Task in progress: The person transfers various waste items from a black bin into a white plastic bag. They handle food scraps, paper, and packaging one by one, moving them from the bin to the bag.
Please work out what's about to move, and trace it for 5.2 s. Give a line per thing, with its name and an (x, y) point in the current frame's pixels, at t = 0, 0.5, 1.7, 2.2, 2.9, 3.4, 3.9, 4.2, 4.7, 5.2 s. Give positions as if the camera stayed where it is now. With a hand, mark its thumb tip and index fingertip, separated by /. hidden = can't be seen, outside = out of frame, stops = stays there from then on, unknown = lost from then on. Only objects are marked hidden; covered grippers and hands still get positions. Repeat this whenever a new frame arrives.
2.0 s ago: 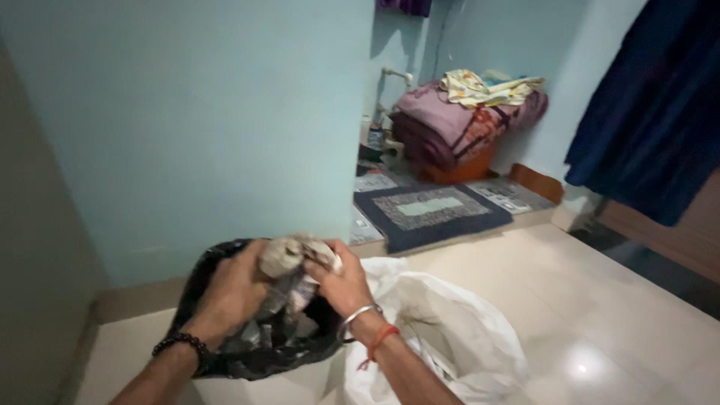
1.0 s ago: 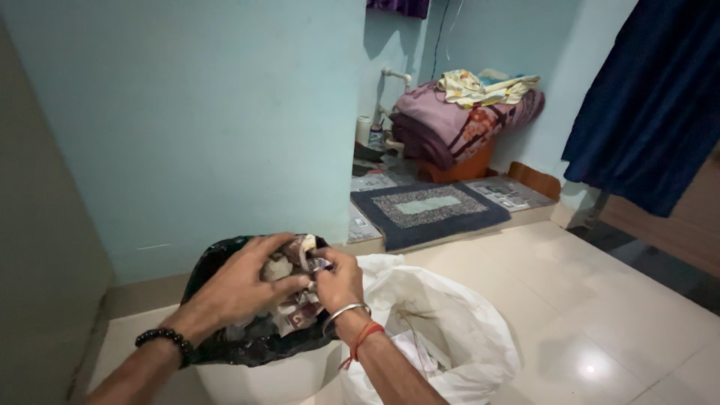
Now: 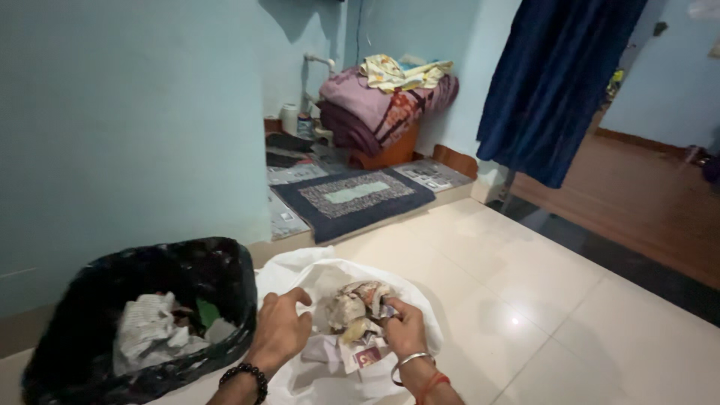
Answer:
crumpled stained paper wad: (360, 321) (329, 299) (335, 327) (332, 310) (315, 314) stops
crumpled white newspaper: (146, 330) (146, 330) (146, 330) (146, 330) (146, 330) (157, 308) (136, 281) (151, 281) (171, 269) (176, 292)
left hand: (305, 319)/(306, 302) (309, 315)/(294, 298) (309, 358)/(315, 335) (309, 339)/(318, 328) (148, 291)/(154, 277) (156, 336)/(130, 298) (119, 299)/(105, 286) (143, 282)/(148, 265) (135, 306)/(128, 283) (131, 267)/(131, 268)
right hand: (385, 319)/(384, 301) (335, 319)/(348, 287) (322, 380)/(329, 339) (325, 340)/(322, 320) (184, 278)/(190, 269) (169, 310)/(168, 299) (174, 271)/(180, 254) (149, 295)/(145, 250) (197, 258)/(201, 247) (194, 286)/(192, 271)

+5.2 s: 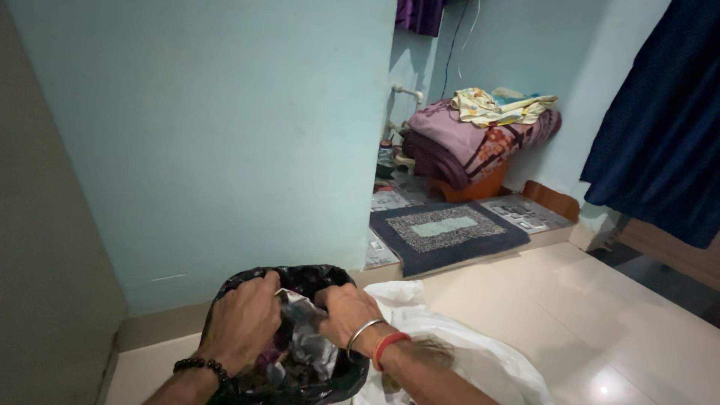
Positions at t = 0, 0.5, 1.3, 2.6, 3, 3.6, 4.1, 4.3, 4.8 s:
crumpled white newspaper: (306, 326) (300, 305) (304, 290) (472, 387) (463, 377) (461, 383) hidden hidden hidden
left hand: (272, 297)/(270, 297) (310, 327)/(292, 294) (284, 289)/(269, 281) (445, 400)/(445, 377) outside/(441, 392) outside/(443, 374) (449, 376)/(451, 314) (390, 330)/(412, 269) (281, 305)/(282, 251)
right hand: (323, 323)/(319, 306) (307, 306)/(317, 301) (327, 282)/(331, 260) (491, 396)/(493, 373) (481, 396)/(484, 361) outside/(461, 394) (478, 375)/(472, 329) (452, 328)/(439, 284) (331, 282)/(310, 242)

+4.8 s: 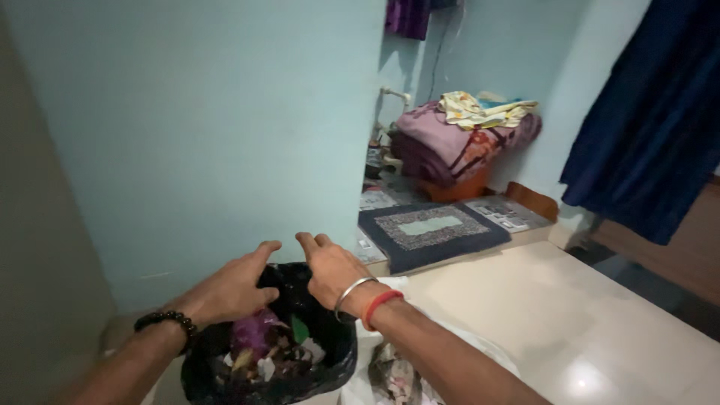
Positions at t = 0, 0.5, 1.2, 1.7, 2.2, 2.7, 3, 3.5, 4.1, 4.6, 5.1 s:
yellow banana peel: (242, 360) hidden hidden (250, 325) (265, 300) (289, 274) (346, 282) (425, 326) (419, 364) outside outside
thin red ring: hidden hidden hidden hidden (263, 277) (319, 257) (379, 299) (447, 388) outside outside hidden
left hand: (274, 296)/(275, 245) (228, 304)/(237, 300) (227, 320)/(240, 322) (229, 308)/(235, 315) (265, 299)/(238, 286) (283, 257)/(281, 255) (336, 268)/(333, 264) (396, 317)/(398, 312) (398, 330)/(400, 317) (326, 284)/(334, 281) (248, 277)/(248, 279)
right hand: (322, 274)/(303, 235) (270, 316)/(254, 308) (257, 367)/(255, 364) (269, 321)/(255, 320) (280, 284)/(275, 281) (336, 257)/(336, 239) (396, 293)/(390, 286) (454, 364)/(452, 359) (428, 358)/(423, 352) (383, 311)/(385, 315) (276, 325)/(280, 319)

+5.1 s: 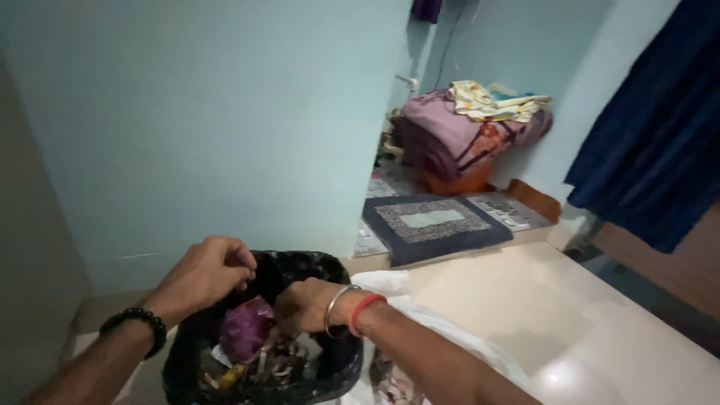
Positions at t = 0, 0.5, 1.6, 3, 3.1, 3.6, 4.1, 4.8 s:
brown paper scrap: hidden hidden (282, 267) (428, 379) (415, 386) (399, 401) stops
left hand: (247, 274)/(248, 275) (248, 285)/(253, 284) (272, 272)/(250, 251) (421, 372)/(409, 343) (419, 375)/(409, 344) (401, 326)/(385, 294) (288, 261)/(276, 248) (215, 304)/(218, 287)
right hand: (277, 328)/(281, 320) (275, 346)/(272, 322) (306, 273)/(303, 264) (460, 381)/(457, 374) (454, 388)/(451, 371) (440, 353)/(428, 347) (335, 262)/(323, 257) (255, 352)/(262, 329)

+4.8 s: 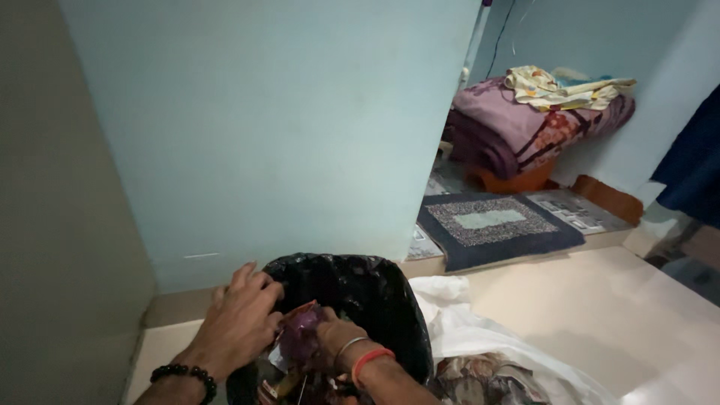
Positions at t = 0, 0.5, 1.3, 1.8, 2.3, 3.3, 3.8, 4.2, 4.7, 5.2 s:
pink plastic bag: (302, 332) (306, 322) (334, 300) (332, 295) (398, 292) (494, 383) (489, 376) (481, 372) stops
left hand: (277, 317)/(280, 297) (290, 311)/(292, 285) (333, 305)/(321, 274) (327, 270)/(330, 280) (382, 286)/(371, 279) outside/(501, 387) (487, 373)/(489, 367) (457, 308)/(453, 304) (306, 281)/(305, 280) (275, 298)/(278, 298)
right hand: (314, 365)/(319, 338) (308, 321)/(311, 313) (356, 280)/(350, 265) (342, 314)/(352, 276) (420, 302)/(414, 289) (521, 395)/(523, 380) outside/(531, 395) (518, 342)/(501, 334) (360, 285)/(348, 268) (305, 344)/(286, 313)

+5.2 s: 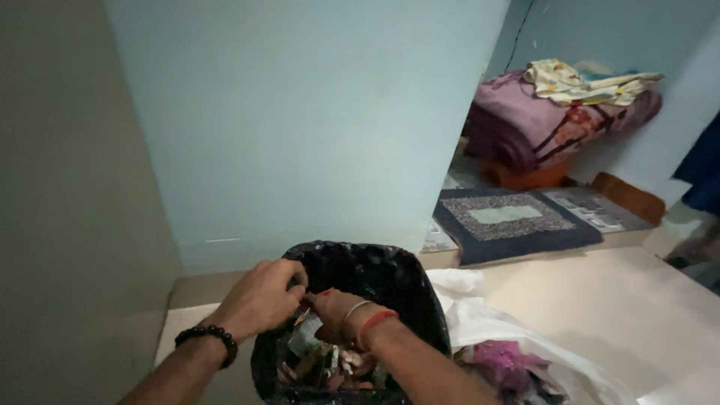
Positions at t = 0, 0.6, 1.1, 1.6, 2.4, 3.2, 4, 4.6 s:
silver and orange wrapper: (305, 332) (308, 331) (342, 292) (396, 261) (421, 283) outside outside outside
left hand: (297, 288)/(300, 289) (304, 284)/(304, 287) (312, 250)/(312, 249) (391, 240)/(372, 229) (406, 267)/(400, 237) outside outside outside
right hand: (323, 336)/(305, 305) (340, 336)/(332, 327) (357, 288)/(350, 283) (404, 262)/(411, 246) (440, 276)/(442, 265) outside outside outside

